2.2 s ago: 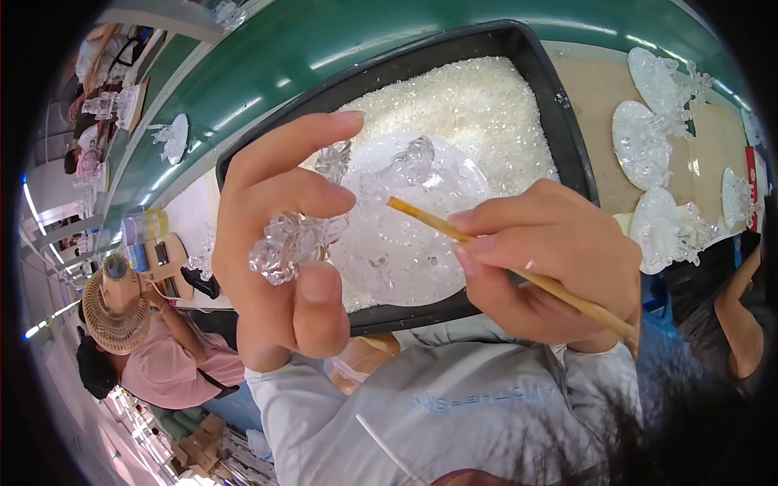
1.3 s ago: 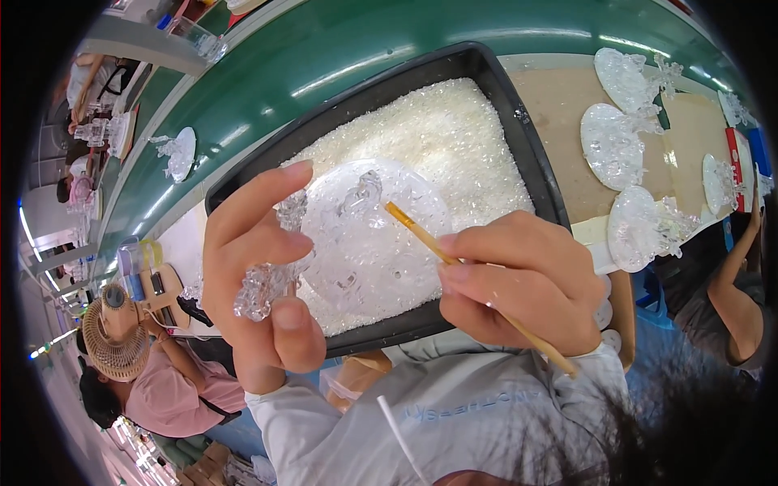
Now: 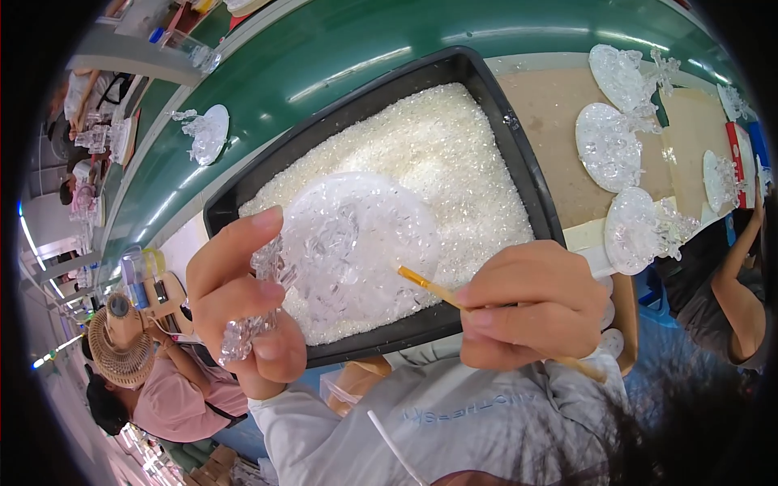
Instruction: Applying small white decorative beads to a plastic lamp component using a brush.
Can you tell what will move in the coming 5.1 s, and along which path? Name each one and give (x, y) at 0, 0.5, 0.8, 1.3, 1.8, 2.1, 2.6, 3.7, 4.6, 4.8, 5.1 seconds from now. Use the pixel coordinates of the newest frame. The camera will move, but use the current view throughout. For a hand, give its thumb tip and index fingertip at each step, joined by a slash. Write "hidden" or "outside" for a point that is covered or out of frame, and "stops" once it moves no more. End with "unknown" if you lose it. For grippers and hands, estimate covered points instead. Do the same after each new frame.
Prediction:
thin wooden brush with gold ferrule: (496, 320) (497, 333) (498, 339) (486, 327) (539, 300) (521, 312) (514, 303) (505, 308) (526, 298) (502, 336) (466, 359)
clear plastic cross ornament on white round base: (334, 258) (325, 257) (324, 255) (330, 262) (366, 293) (365, 297) (366, 297) (370, 305) (333, 245) (310, 252) (288, 255)
left hand: (276, 350)/(259, 272) (258, 350)/(231, 286) (248, 363)/(241, 295) (278, 366)/(254, 299) (306, 378)/(295, 354) (317, 360)/(311, 355) (339, 348)/(343, 367) (351, 364)/(371, 379) (301, 288)/(296, 252) (268, 283)/(262, 241) (247, 298)/(237, 244)
right hand: (464, 313)/(487, 311) (462, 335)/(485, 321) (464, 357)/(490, 333) (461, 332)/(474, 318) (519, 317)/(572, 296) (489, 334)/(535, 318) (478, 326)/(521, 307) (475, 324)/(498, 303) (521, 320)/(561, 313) (489, 348)/(519, 348) (443, 378)/(456, 364)

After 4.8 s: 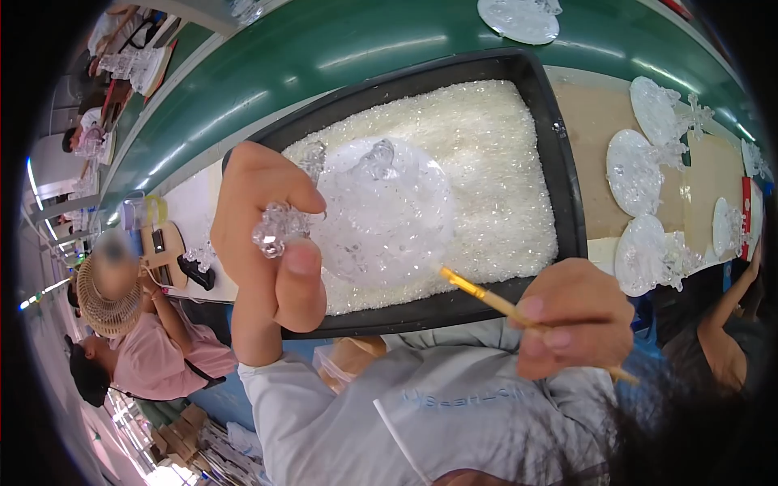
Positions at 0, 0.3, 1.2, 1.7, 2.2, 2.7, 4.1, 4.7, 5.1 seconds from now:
thin wooden brush with gold ferrule: (536, 326) (494, 346) (499, 328) (508, 325) (509, 308) (444, 340) (464, 339) hidden hidden
clear plastic cross ornament on white round base: (362, 214) (341, 213) (344, 206) (363, 206) (360, 212) (339, 204) (358, 234) outside outside
clear plastic cross ornament on white round base: (519, 17) (519, 17) (519, 17) (519, 17) (519, 17) (519, 17) (519, 17) (519, 17) (714, 75)
left hand: (314, 239)/(306, 195) (287, 252)/(277, 194) (250, 242)/(230, 184) (251, 244)/(232, 188) (250, 250)/(235, 188) (266, 266)/(231, 197) (361, 344)/(310, 302) outside outside
right hand: (518, 337)/(554, 338) (463, 363)/(490, 349) (462, 343)/(495, 328) (470, 329)/(506, 324) (475, 314)/(512, 308) (434, 337)/(442, 342) (446, 335)/(450, 329) unknown

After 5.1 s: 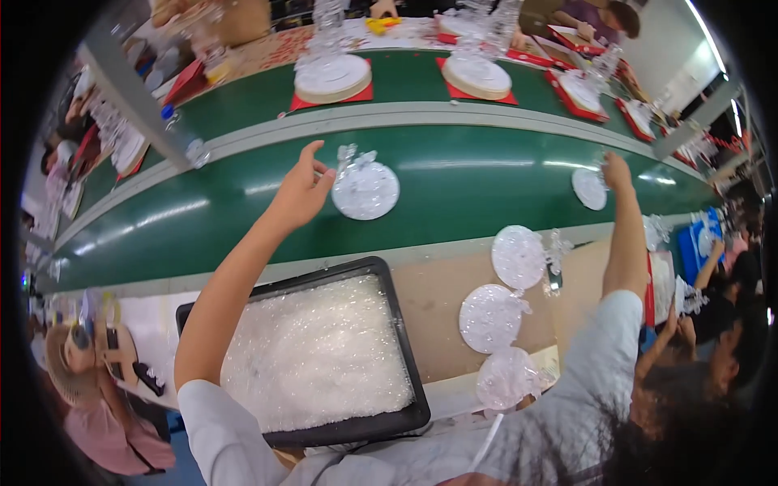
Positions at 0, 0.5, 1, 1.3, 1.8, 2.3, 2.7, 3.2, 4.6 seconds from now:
thin wooden brush with gold ferrule: hidden hidden hidden (355, 305) (372, 335) (369, 362) (381, 367) (361, 379) (320, 356)
clear plastic cross ornament on white round base: (592, 186) (408, 230) (242, 364) (253, 364) (244, 351) (249, 356) (256, 358) (269, 362) (278, 331)
left hand: (330, 172)/(326, 153) (226, 326)/(214, 278) (216, 354)/(207, 340) (236, 343)/(229, 335) (226, 337)/(221, 329) (213, 365)/(217, 333) (219, 357)/(234, 346) (247, 387)/(225, 374) (244, 365)/(248, 360)
right hand: (600, 166)/(602, 156) (484, 199)/(476, 188) (305, 341)/(297, 331) (350, 325)/(352, 320) (369, 365)/(375, 363) (371, 384)/(376, 383) (383, 389)/(386, 388) (372, 393)/(368, 389) (327, 370)/(321, 364)

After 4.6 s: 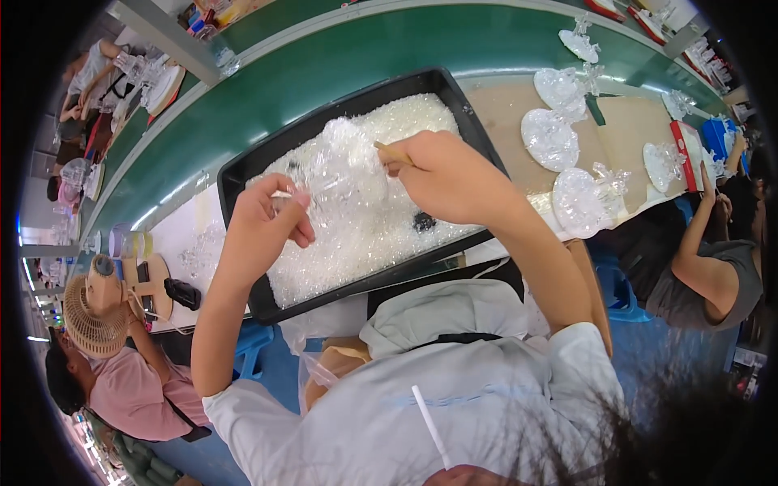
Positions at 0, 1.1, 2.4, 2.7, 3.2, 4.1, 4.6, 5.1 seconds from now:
thin wooden brush with gold ferrule: (395, 154) hidden (444, 135) (445, 128) (451, 142) (460, 165) (478, 185) (537, 182)
clear plastic cross ornament on white round base: (338, 170) (339, 178) (334, 173) (325, 175) (329, 175) (360, 145) (382, 131) (356, 174)
left hand: (304, 191)/(306, 195) (326, 252)/(330, 223) (280, 204)/(299, 198) (271, 208)/(288, 200) (272, 207)/(287, 202) (298, 195)/(295, 165) (341, 91)/(308, 82) (332, 78)/(305, 105)
right hand: (405, 167)/(396, 171) (399, 167)/(352, 111) (402, 177)/(351, 79) (407, 182)/(348, 74) (408, 218)/(325, 133) (437, 139)/(375, 96) (472, 140)/(405, 91) (596, 120)/(530, 103)

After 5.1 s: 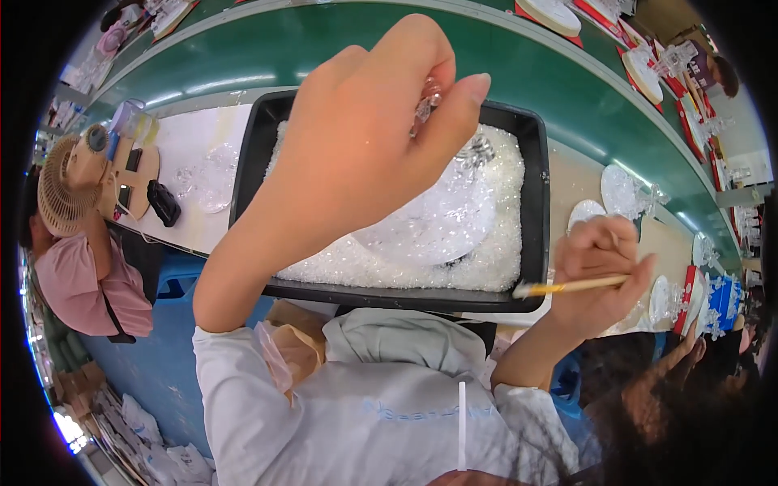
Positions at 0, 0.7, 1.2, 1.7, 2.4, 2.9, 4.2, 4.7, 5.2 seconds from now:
thin wooden brush with gold ferrule: (577, 286) (501, 300) (496, 305) (500, 304) (503, 303) (508, 297) (517, 291) stops
clear plastic cross ornament on white round base: (432, 200) (457, 201) (462, 199) (447, 181) (429, 183) (427, 187) (394, 207) (358, 232) (373, 229)
left hand: (463, 79)/(417, 89) (447, 133)/(419, 149) (444, 139)/(417, 149) (410, 144)/(401, 145) (394, 208)/(347, 215) (397, 229)/(349, 229) (153, 329)/(218, 283) (118, 245)/(154, 261) (136, 236)/(199, 232)
right hand: (654, 260)/(615, 216) (469, 307)/(491, 294) (454, 309)/(485, 291) (472, 312)/(501, 306) (467, 301)/(493, 292) (468, 302)/(499, 287) (481, 308)/(512, 283) (493, 289)/(512, 286) (474, 304)/(515, 282)

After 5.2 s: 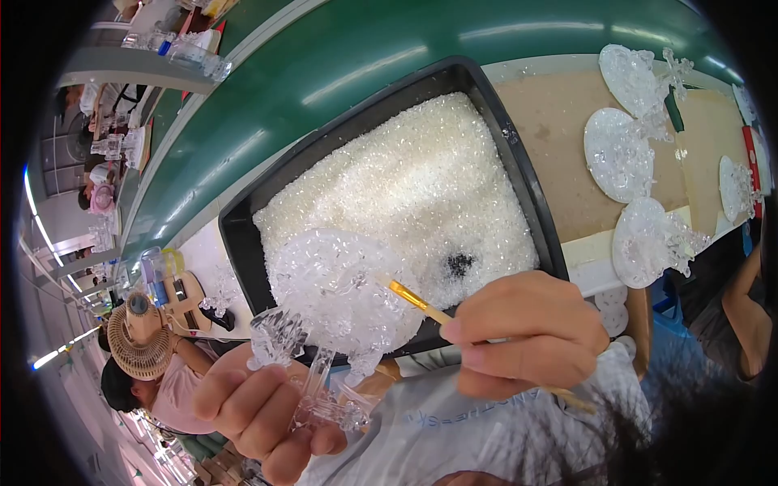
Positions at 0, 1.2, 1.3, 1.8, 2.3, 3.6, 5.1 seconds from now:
thin wooden brush with gold ferrule: (486, 345) (447, 310) (451, 305) (441, 291) (473, 350) (459, 342) (471, 335)
clear plastic cross ornament on white round base: (332, 313) (337, 349) (339, 338) (343, 264) (322, 268) (333, 278) (331, 290)
left hand: (178, 413)/(197, 408) (247, 442)/(225, 413) (321, 382)/(284, 402) (289, 260)/(257, 232) (258, 314)/(217, 296) (262, 333)/(231, 317) (294, 341)/(296, 338)
right hand: (441, 364)/(470, 343) (431, 345)/(408, 319) (439, 326)/(418, 305) (412, 311)/(388, 288) (468, 375)/(470, 351) (439, 383)/(453, 345) (459, 362)/(463, 340)

